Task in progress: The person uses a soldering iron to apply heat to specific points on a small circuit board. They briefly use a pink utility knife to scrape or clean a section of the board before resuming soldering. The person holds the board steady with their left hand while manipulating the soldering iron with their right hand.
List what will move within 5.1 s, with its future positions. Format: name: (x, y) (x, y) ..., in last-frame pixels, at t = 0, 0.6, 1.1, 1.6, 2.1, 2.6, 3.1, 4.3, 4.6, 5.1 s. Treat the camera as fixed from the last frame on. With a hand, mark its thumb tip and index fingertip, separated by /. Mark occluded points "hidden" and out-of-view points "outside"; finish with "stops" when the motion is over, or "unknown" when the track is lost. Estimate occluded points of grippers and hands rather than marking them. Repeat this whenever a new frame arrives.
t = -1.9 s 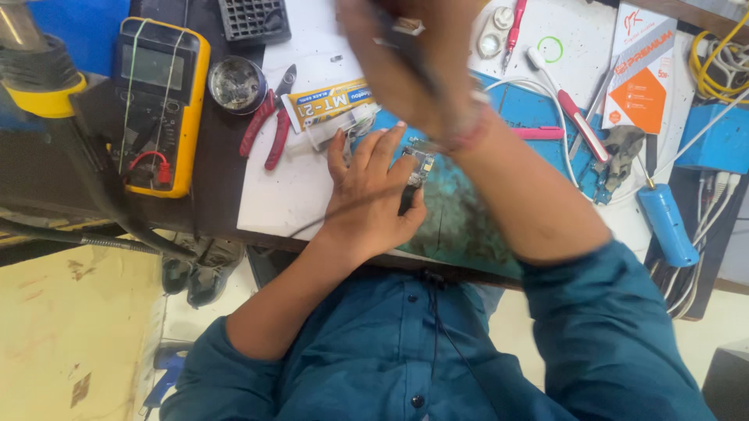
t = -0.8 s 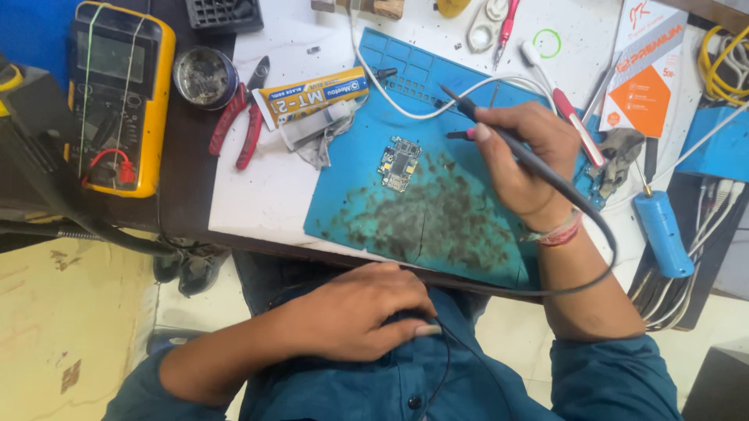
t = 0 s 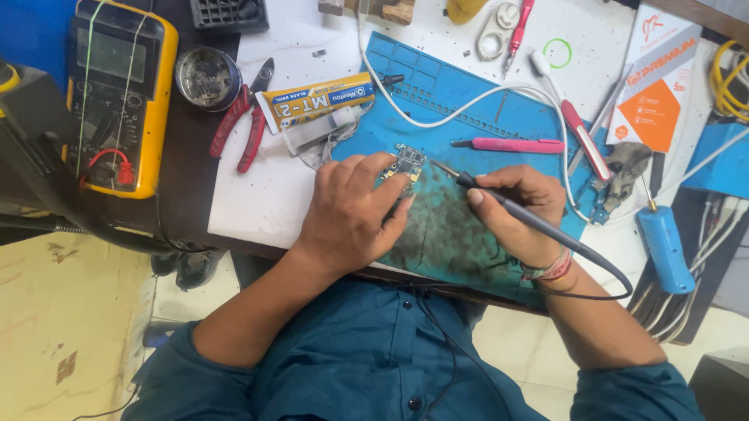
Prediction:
right hand: (476, 194)/(482, 183) (462, 198)/(473, 189) (462, 196)/(474, 187) (462, 198)/(472, 188) (461, 196)/(472, 186) (462, 199)/(472, 189) stops

